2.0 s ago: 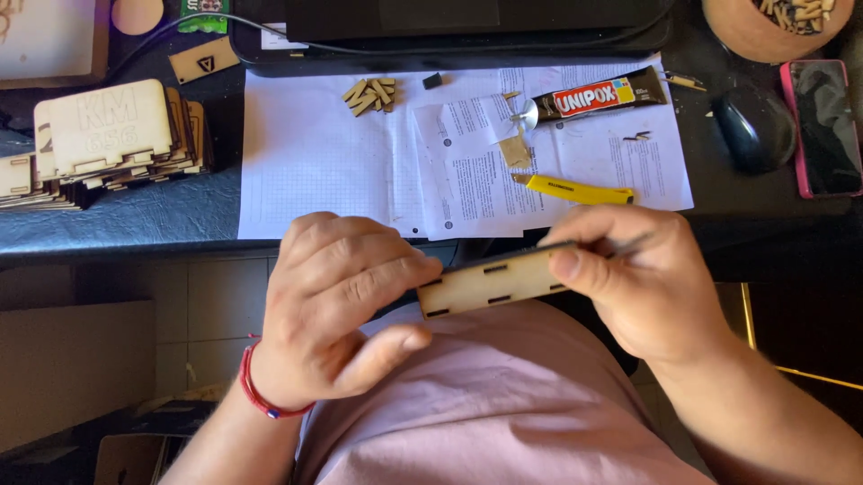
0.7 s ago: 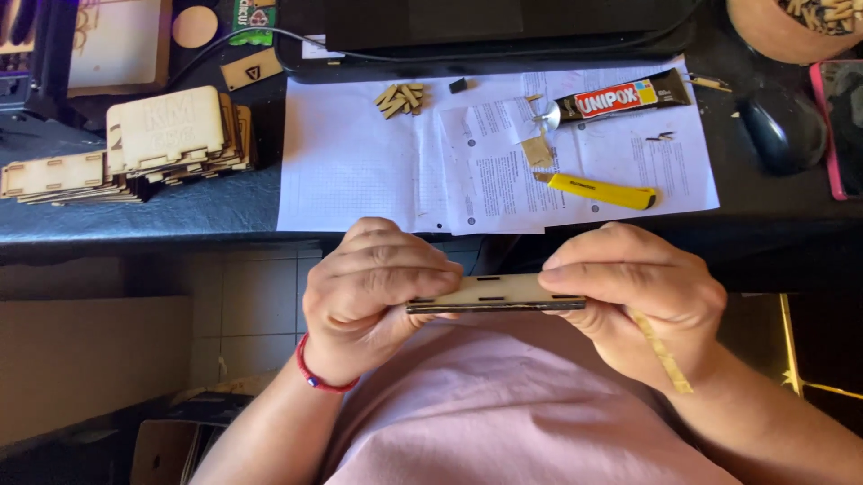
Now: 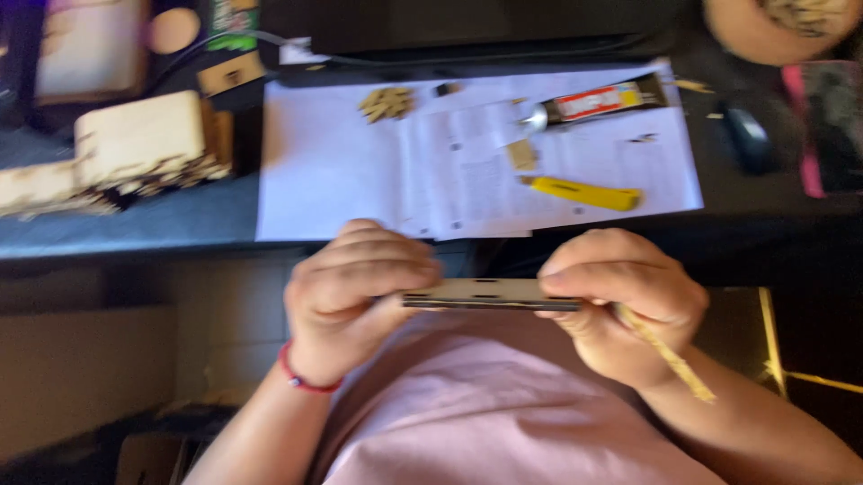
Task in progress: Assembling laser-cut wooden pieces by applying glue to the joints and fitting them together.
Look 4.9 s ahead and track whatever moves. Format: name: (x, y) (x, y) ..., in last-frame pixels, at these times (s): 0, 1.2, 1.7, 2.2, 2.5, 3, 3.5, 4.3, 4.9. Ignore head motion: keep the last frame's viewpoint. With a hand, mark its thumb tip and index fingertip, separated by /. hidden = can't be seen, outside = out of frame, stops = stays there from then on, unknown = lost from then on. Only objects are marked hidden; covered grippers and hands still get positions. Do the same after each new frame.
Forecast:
slotted wooden base plate: (491, 294) (498, 287) (480, 232) (466, 252) (452, 300) (461, 316) (462, 323) (435, 275) (438, 282)
thin wooden stick: (658, 348) (663, 308) (627, 246) (608, 290) (542, 217) (517, 235) (497, 255) (534, 328) (523, 333)
left hand: (417, 303)/(431, 286) (428, 303)/(439, 289) (426, 235)/(418, 220) (402, 225)/(411, 208) (423, 241)/(439, 232) (434, 256)/(444, 253) (436, 262)/(446, 259) (396, 223)/(412, 219) (401, 229)/(416, 226)
right hand: (545, 307)/(549, 287) (564, 285)/(565, 274) (530, 246)/(545, 230) (517, 318)/(525, 288) (552, 224)/(523, 234) (495, 245)/(488, 237) (494, 263)/(489, 248) (542, 339)/(533, 341) (536, 328)/(521, 342)

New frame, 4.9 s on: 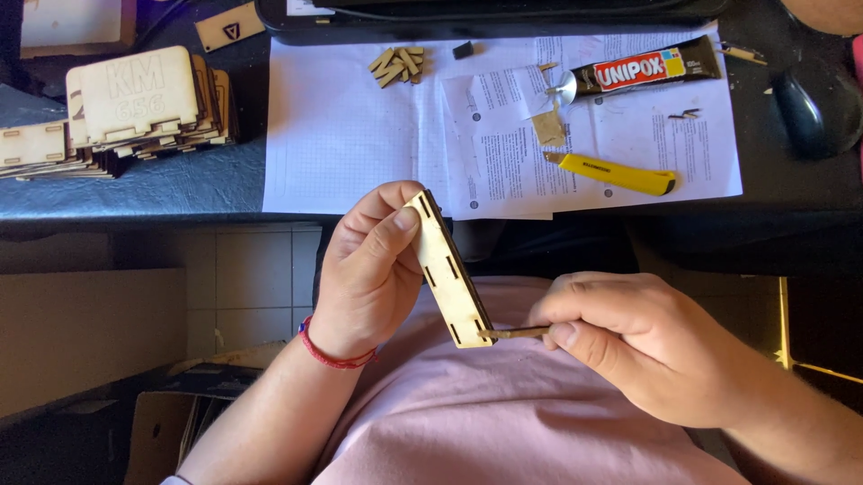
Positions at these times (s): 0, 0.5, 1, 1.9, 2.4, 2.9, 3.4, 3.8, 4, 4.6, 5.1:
slotted wooden base plate: (449, 271) (429, 311) (433, 307) (445, 294) (449, 293) (448, 291) (450, 310) (451, 319) (451, 318) (453, 246) (450, 218)
thin wooden stick: (539, 331) (584, 332) (617, 333) (504, 328) (519, 335) (516, 352) (501, 308) (500, 253) (497, 252) (634, 142) (575, 118)
left hand: (410, 212)/(427, 209) (413, 251)/(427, 235) (416, 247)/(436, 242) (420, 235)/(443, 222) (423, 235)/(445, 225) (424, 236)/(443, 224) (426, 251)/(450, 244) (431, 262)/(457, 259) (429, 261)/(457, 260) (410, 224)/(418, 212) (402, 217)/(405, 207)

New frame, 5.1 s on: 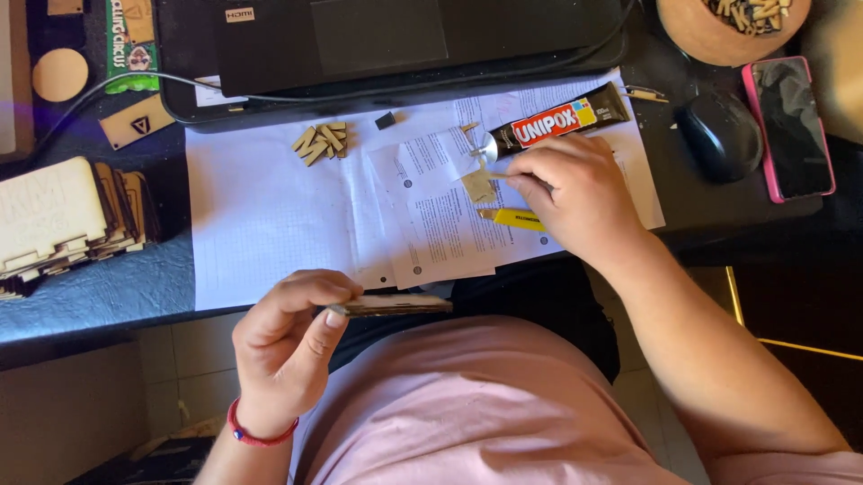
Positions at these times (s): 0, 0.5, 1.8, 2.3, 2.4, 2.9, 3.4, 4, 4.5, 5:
slotted wooden base plate: (391, 304) (410, 287) (401, 273) (402, 277) (403, 278) (405, 273) (387, 253) (382, 222) stops
thin wooden stick: (504, 175) (531, 177) stops
left hand: (341, 313)/(343, 300) (335, 305)/(345, 306) (364, 286)/(333, 324) (365, 290)/(360, 311) (365, 292)/(357, 314) (348, 282)/(355, 304) (331, 257)/(318, 291) (315, 215)/(306, 239) (345, 243)/(368, 224) (332, 261)/(357, 222)
right hand: (514, 177)/(513, 177) (492, 261)/(450, 223) (445, 262)/(458, 288) (452, 268)/(467, 295) (452, 269)/(467, 297) (454, 263)/(467, 288) (436, 243)/(447, 257) (433, 234)/(402, 222) (422, 236)/(397, 233) (458, 235)/(409, 224)

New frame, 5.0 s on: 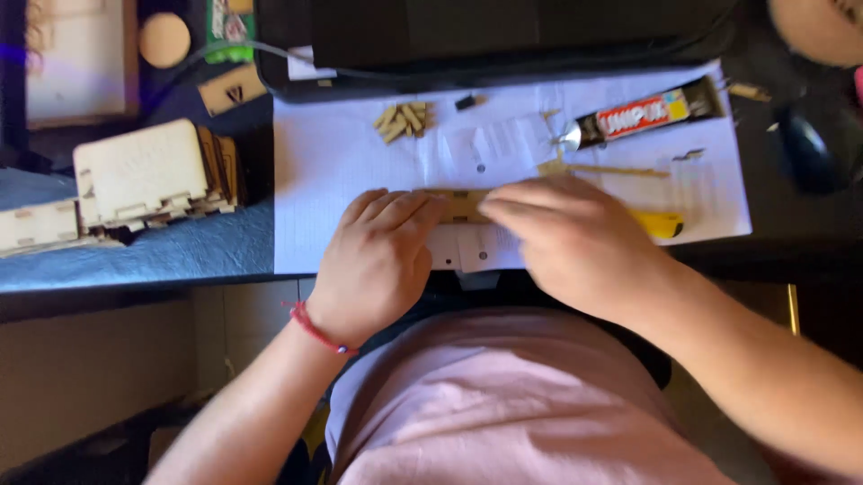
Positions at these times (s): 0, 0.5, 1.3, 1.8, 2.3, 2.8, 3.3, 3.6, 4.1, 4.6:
wooden plaque engraved KM 656: (140, 172) (140, 172) (140, 172) (164, 164) (147, 160) (157, 156) (138, 156) (334, 193) (455, 157) (445, 140)
left hand: (414, 237)/(442, 200) (461, 363)/(474, 326) (205, 335)/(218, 332) (149, 223)/(149, 124) (136, 230)/(145, 151) (161, 230)/(132, 121) (121, 193)/(112, 167) (288, 232)/(300, 258) (441, 215)/(432, 238) (414, 185)/(409, 206)
right hand: (544, 223)/(495, 207) (494, 370)/(444, 328) (570, 310)/(553, 299) (570, 314)/(548, 316) (560, 316)/(536, 309) (560, 304)/(541, 301) (553, 303)/(535, 294) (462, 275)/(446, 218) (446, 199)/(426, 172) (444, 168)/(421, 145)

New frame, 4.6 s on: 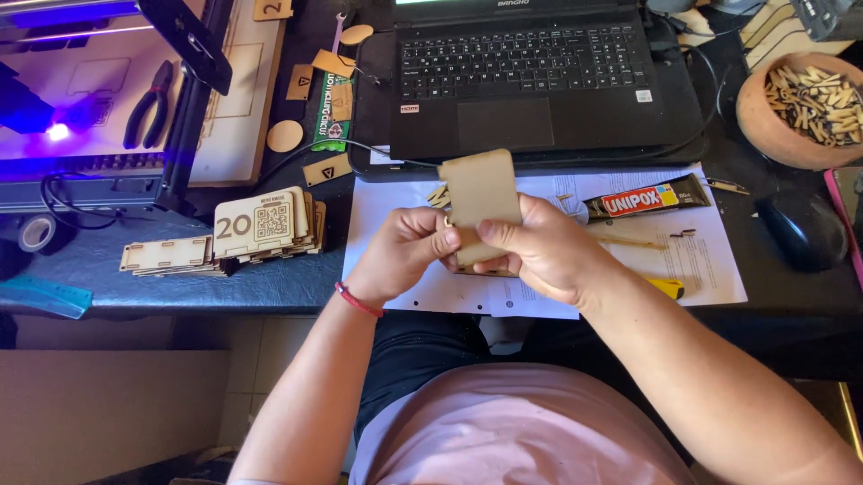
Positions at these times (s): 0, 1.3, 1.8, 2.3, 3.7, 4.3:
wooden plaque engraved KM 656: (481, 206) (460, 298) (501, 332) (510, 347) (518, 363) (522, 377)
yellow utility knife: (658, 287) (611, 267) (558, 359) (565, 382) (566, 409) (575, 447)
left hand: (457, 235)/(451, 254) (496, 350)/(497, 333) (512, 346)/(510, 332) (514, 355)/(513, 343) (498, 353)/(496, 331) (514, 343)/(517, 334)
right hand: (480, 225)/(463, 211) (562, 299)/(569, 295) (551, 322)/(532, 325) (553, 337)/(533, 338) (544, 348)/(535, 350) (563, 360)/(556, 356)

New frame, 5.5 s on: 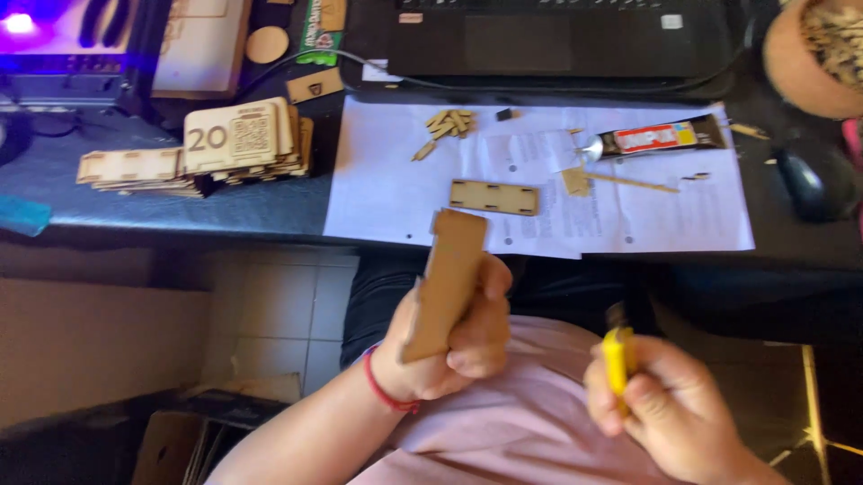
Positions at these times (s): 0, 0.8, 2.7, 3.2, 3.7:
wooden plaque engraved KM 656: (444, 284) (492, 296) (501, 326) (466, 250) (428, 278)
yellow utility knife: (619, 366) (561, 364) (598, 304) (631, 221) (657, 206)
left hand: (442, 290)/(447, 305) (399, 329)/(385, 304) (440, 262)/(464, 258) (451, 218)/(507, 216) (523, 306)/(519, 295)
right hand: (553, 348)/(545, 346) (590, 339)/(551, 348) (473, 241)/(491, 251) (550, 258)/(554, 262) (588, 205)/(594, 190)

